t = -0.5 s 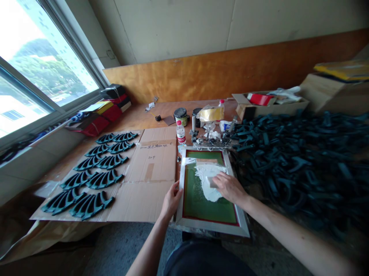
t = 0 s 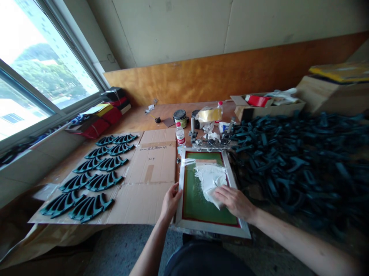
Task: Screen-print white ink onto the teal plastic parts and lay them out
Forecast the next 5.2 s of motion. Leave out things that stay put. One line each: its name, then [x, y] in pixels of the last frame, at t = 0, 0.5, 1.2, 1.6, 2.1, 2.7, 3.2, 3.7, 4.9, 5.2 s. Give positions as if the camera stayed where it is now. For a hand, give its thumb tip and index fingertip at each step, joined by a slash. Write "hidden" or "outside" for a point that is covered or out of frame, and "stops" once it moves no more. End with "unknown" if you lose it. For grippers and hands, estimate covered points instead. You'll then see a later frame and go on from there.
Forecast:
green mesh printing screen with yellow edge: [209, 189] [216, 184] [216, 132] [216, 132] [222, 155] [209, 190] [210, 191] [219, 169] [213, 133] [219, 131]
small ink squeegee: [216, 195] [210, 149] [210, 149] [210, 149] [210, 149] [208, 172] [217, 195] [210, 143] hidden hidden
teal plastic handle part: hidden hidden [181, 190] [158, 190] [159, 192] stops
teal plastic handle part: hidden hidden hidden [255, 189] [216, 187] hidden hidden [215, 191] hidden hidden
teal plastic handle part: hidden hidden hidden hidden hidden hidden hidden hidden [247, 181] [216, 187]
left hand: [181, 189]/[180, 184] [170, 167]/[177, 169] [182, 188]/[186, 197] [163, 186]/[160, 192] [165, 148]/[176, 156] [180, 193]/[178, 184] [182, 193]/[178, 185] [166, 156]/[176, 158] unknown
right hand: [220, 194]/[214, 195] [226, 148]/[226, 140] [228, 197]/[226, 200] [249, 194]/[249, 192] [224, 190]/[214, 186] [216, 176]/[212, 179] [224, 194]/[216, 196] [235, 150]/[234, 149] [251, 184]/[245, 177] [221, 191]/[211, 186]

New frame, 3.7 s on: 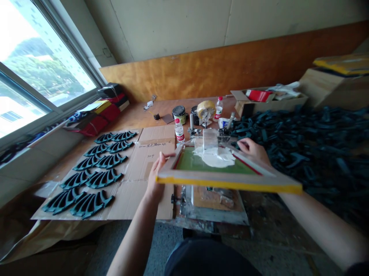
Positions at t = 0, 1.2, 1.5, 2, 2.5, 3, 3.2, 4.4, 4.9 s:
green mesh printing screen with yellow edge: [218, 166] [212, 129] [219, 128] [208, 186] [208, 187] [213, 188] [216, 168] [217, 129] [220, 127]
small ink squeegee: [210, 140] hidden hidden [209, 162] [214, 181] [212, 152] [212, 139] hidden hidden
teal plastic handle part: [213, 189] hidden hidden [153, 193] stops
teal plastic handle part: hidden [247, 177] [215, 184] hidden hidden hidden [217, 194] [146, 194] [146, 195]
teal plastic handle part: hidden hidden hidden hidden hidden hidden hidden [257, 161] [215, 184]
right hand: [235, 147]/[233, 146] [250, 180]/[244, 174] [220, 187]/[210, 183] [215, 165]/[212, 156] [222, 185]/[218, 189] [219, 151]/[217, 140] [233, 149]/[233, 146] [257, 167]/[255, 158] [227, 187]/[215, 181]

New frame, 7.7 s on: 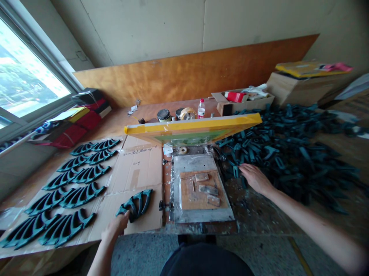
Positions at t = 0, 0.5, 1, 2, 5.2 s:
green mesh printing screen with yellow edge: [193, 130] [203, 147] [197, 186] [202, 165] [216, 149]
small ink squeegee: hidden [192, 135] [192, 169] [195, 137] [195, 137]
teal plastic handle part: [161, 198] [115, 214] stops
teal plastic handle part: [237, 170] [202, 182] [175, 168] [118, 139] [118, 139]
right hand: [243, 174]/[234, 170] [210, 182]/[203, 180] [199, 173]/[197, 174] [215, 145]/[216, 143] [199, 183]/[198, 175]

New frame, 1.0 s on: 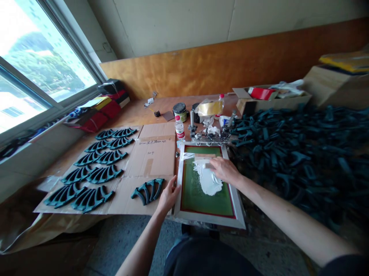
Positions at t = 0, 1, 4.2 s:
green mesh printing screen with yellow edge: [208, 183] [217, 163] [235, 148]
small ink squeegee: [209, 165] [213, 133] [213, 133]
teal plastic handle part: [185, 163] [135, 129] [135, 129]
left hand: [179, 185]/[176, 177] [163, 150]/[174, 153] [159, 138]/[158, 136]
right hand: [213, 170]/[211, 170] [235, 143]/[235, 142] [212, 180]/[211, 172]

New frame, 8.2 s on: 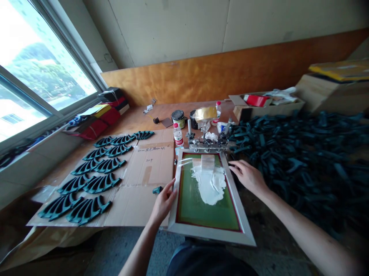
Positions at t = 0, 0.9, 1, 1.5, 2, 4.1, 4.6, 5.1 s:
green mesh printing screen with yellow edge: [209, 193] [207, 192] [207, 193] [216, 136] [203, 138] [205, 191] [217, 143] [207, 136]
small ink squeegee: [208, 163] [213, 191] [206, 171] hidden hidden [213, 193] [210, 131] [210, 131]
teal plastic handle part: hidden hidden hidden [212, 190] [161, 194] [153, 199] stops
teal plastic handle part: hidden hidden hidden hidden [240, 166] hidden [214, 190] [186, 198]
left hand: [176, 189]/[175, 182] [179, 191]/[175, 183] [178, 190]/[173, 181] [161, 144]/[170, 144] [166, 193]/[170, 204] [179, 190]/[175, 183] [162, 144]/[172, 147] [183, 196]/[190, 204]
right hand: [229, 168]/[226, 163] [213, 193]/[210, 193] [207, 177]/[202, 167] [219, 184]/[225, 186] [243, 172]/[237, 171] [216, 193]/[210, 189] [225, 176]/[231, 178] [220, 191]/[215, 190]

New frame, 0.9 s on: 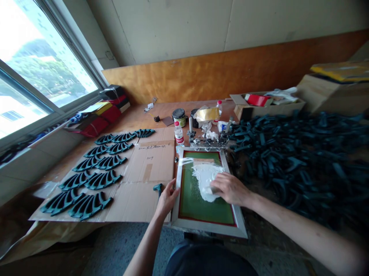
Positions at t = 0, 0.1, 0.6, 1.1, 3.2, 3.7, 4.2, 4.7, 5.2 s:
green mesh printing screen with yellow edge: [207, 189] [207, 191] [217, 135] [204, 136] [205, 189] [217, 141] [208, 135] [208, 135] [216, 140]
small ink squeegee: [213, 188] [207, 168] hidden hidden [214, 189] [212, 128] stops
teal plastic handle part: hidden hidden [212, 187] [162, 190] [154, 196] stops
teal plastic handle part: hidden hidden hidden [240, 165] hidden [214, 187] [187, 195] hidden hidden
teal plastic handle part: hidden hidden hidden hidden hidden hidden hidden [250, 167] [212, 187]
left hand: [179, 188]/[176, 181] [178, 187]/[174, 178] [163, 141]/[172, 141] [167, 189]/[171, 201] [179, 187]/[175, 180] [164, 141]/[174, 145] [184, 193]/[191, 200] unknown
right hand: [213, 190]/[210, 190] [208, 174]/[202, 165] [219, 182]/[225, 183] [243, 170]/[237, 169] [216, 190]/[210, 186] [225, 174]/[231, 176] [220, 188]/[215, 188] [255, 172]/[245, 164] [221, 185]/[217, 183]

